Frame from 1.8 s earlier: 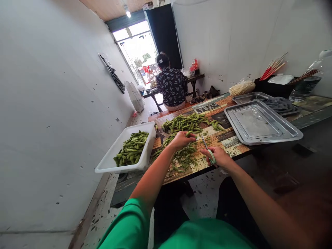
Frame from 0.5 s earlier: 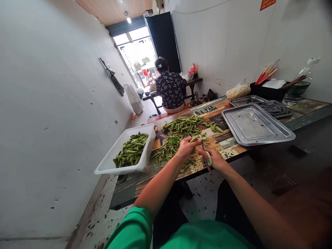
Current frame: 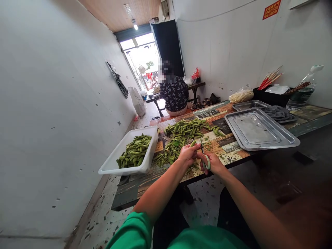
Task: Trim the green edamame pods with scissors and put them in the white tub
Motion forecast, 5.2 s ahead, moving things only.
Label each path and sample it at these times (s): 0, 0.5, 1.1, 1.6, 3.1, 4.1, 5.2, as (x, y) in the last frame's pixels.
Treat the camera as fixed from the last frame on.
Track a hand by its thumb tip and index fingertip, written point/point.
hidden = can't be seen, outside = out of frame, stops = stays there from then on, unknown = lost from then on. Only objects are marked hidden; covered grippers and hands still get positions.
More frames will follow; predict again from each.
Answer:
scissors with pale green handles: (204, 156) (211, 153) (209, 154) (205, 158) (206, 156) hidden (205, 154)
green edamame pod: (193, 144) (130, 128) hidden hidden hidden hidden hidden
green edamame pod: hidden hidden hidden hidden hidden (187, 144) (199, 142)
left hand: (203, 144)/(197, 147) (138, 131)/(132, 128) (184, 146)/(186, 146) (195, 145)/(194, 143) (197, 146)/(195, 146) (188, 147)/(189, 143) (200, 142)/(202, 142)
right hand: (196, 154)/(199, 160) (203, 150)/(205, 156) (202, 152)/(204, 158) (195, 157)/(202, 162) (199, 152)/(202, 159) unknown

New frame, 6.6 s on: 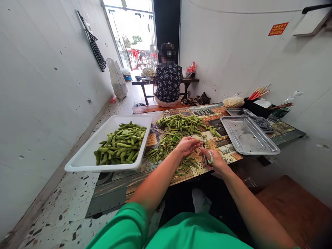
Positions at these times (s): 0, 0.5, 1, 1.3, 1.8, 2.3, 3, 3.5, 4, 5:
scissors with pale green handles: (205, 151) (213, 149) (211, 151) (205, 152) (206, 151) (205, 152) (207, 151) (211, 152) (218, 151) (214, 153)
green edamame pod: hidden (202, 130) (195, 136) (196, 141) (199, 140) (198, 139) (197, 141) (135, 122) hidden hidden
green edamame pod: hidden hidden hidden hidden hidden hidden hidden hidden (209, 127) (203, 140)
left hand: (200, 141)/(195, 140) (200, 128)/(201, 130) (199, 132)/(198, 132) (200, 138)/(195, 140) (202, 138)/(196, 141) (202, 137)/(195, 139) (200, 142)/(200, 141) (140, 122)/(135, 119) (205, 129)/(209, 129) (202, 138)/(202, 137)
right hand: (200, 148)/(200, 155) (212, 143)/(208, 150) (208, 146)/(205, 153) (200, 147)/(199, 154) (202, 144)/(199, 152) (201, 145)/(200, 154) (200, 148)/(202, 154) (204, 148)/(204, 153) (215, 147)/(210, 153) (210, 149)/(207, 154)

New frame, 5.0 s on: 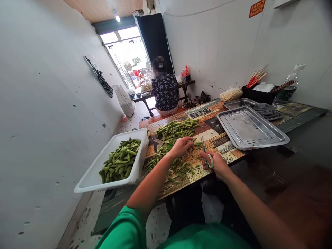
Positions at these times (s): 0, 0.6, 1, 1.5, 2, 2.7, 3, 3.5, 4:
scissors with pale green handles: (206, 155) (200, 156) (198, 157) (199, 154) (201, 155) (213, 151) (211, 154) (207, 155) (205, 155)
left hand: (193, 141)/(195, 140) (194, 146)/(194, 149) (188, 140)/(186, 142) (191, 140)/(187, 143) (190, 141)/(187, 142) (191, 141)/(194, 139) (195, 142)/(196, 141) (198, 142)/(197, 147) (200, 145)/(198, 149)
right hand: (200, 152)/(200, 158) (192, 154)/(197, 161) (191, 153)/(194, 160) (192, 152)/(195, 159) (195, 152)/(198, 159) (208, 147)/(206, 153) (206, 147)/(205, 155) (199, 152)/(200, 158) (197, 154)/(199, 159)

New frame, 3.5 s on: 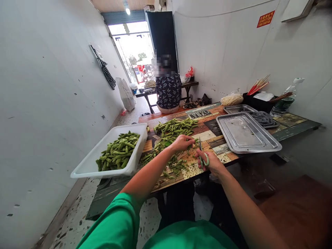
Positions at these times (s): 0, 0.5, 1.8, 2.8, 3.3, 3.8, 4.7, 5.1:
right hand: (195, 150)/(196, 156) (193, 152)/(195, 157) (195, 152)/(195, 157) (200, 147)/(199, 154) (191, 154)/(196, 161) (194, 152)/(195, 156) (202, 147)/(200, 154) (201, 148)/(200, 155)

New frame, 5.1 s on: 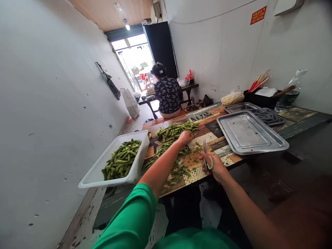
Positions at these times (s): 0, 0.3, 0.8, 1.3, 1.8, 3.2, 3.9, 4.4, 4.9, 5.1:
scissors with pale green handles: (207, 156) (204, 158) (202, 159) (201, 162) (199, 159) (202, 156) stops
green edamame pod: (193, 135) (195, 144) (192, 148) (193, 150) (189, 148) hidden hidden hidden hidden hidden
pile of untrimmed edamame pods: (177, 131) (177, 131) (177, 131) (177, 131) (177, 131) (177, 131) (187, 128) (186, 131) stops
green edamame pod: hidden hidden hidden hidden hidden (149, 131) (149, 131) (149, 131) (158, 134) (162, 136)
left hand: (193, 138)/(193, 139) (197, 144)/(195, 148) (194, 149)/(193, 151) (193, 150)/(191, 152) (190, 147)/(188, 147) (145, 142)/(144, 141) (183, 129)/(179, 127) unknown
right hand: (200, 151)/(200, 159) (196, 155)/(198, 160) (194, 158)/(196, 164) (193, 160)/(198, 166) (190, 157)/(195, 163) (194, 156)/(198, 160) (195, 158)/(197, 162) (195, 158)/(198, 162) stops

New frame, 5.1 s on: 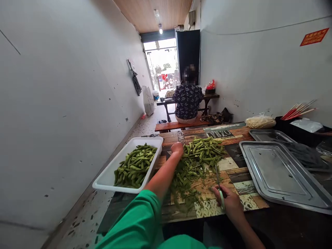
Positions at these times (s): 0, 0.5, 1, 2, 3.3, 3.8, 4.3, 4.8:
scissors with pale green handles: (220, 191) (219, 185) (217, 188) (218, 191) (215, 188) (216, 185) (213, 186) (216, 185)
green edamame pod: (182, 155) (199, 170) (198, 170) (204, 175) hidden hidden hidden hidden
green edamame pod: hidden hidden hidden hidden (188, 152) (202, 164) (202, 166) (203, 163)
left hand: (183, 146)/(183, 147) (203, 166)/(202, 169) (205, 169)/(202, 171) (209, 178)/(207, 184) (191, 157)/(190, 156) (208, 170)/(207, 167) (206, 174)/(205, 172) (206, 165)/(203, 163)
right hand: (212, 186)/(213, 192) (209, 183)/(214, 191) (208, 185)/(213, 195) (209, 190)/(213, 195) (206, 186)/(208, 187) (207, 184)/(209, 188) (205, 185)/(211, 194) (208, 182)/(210, 189)

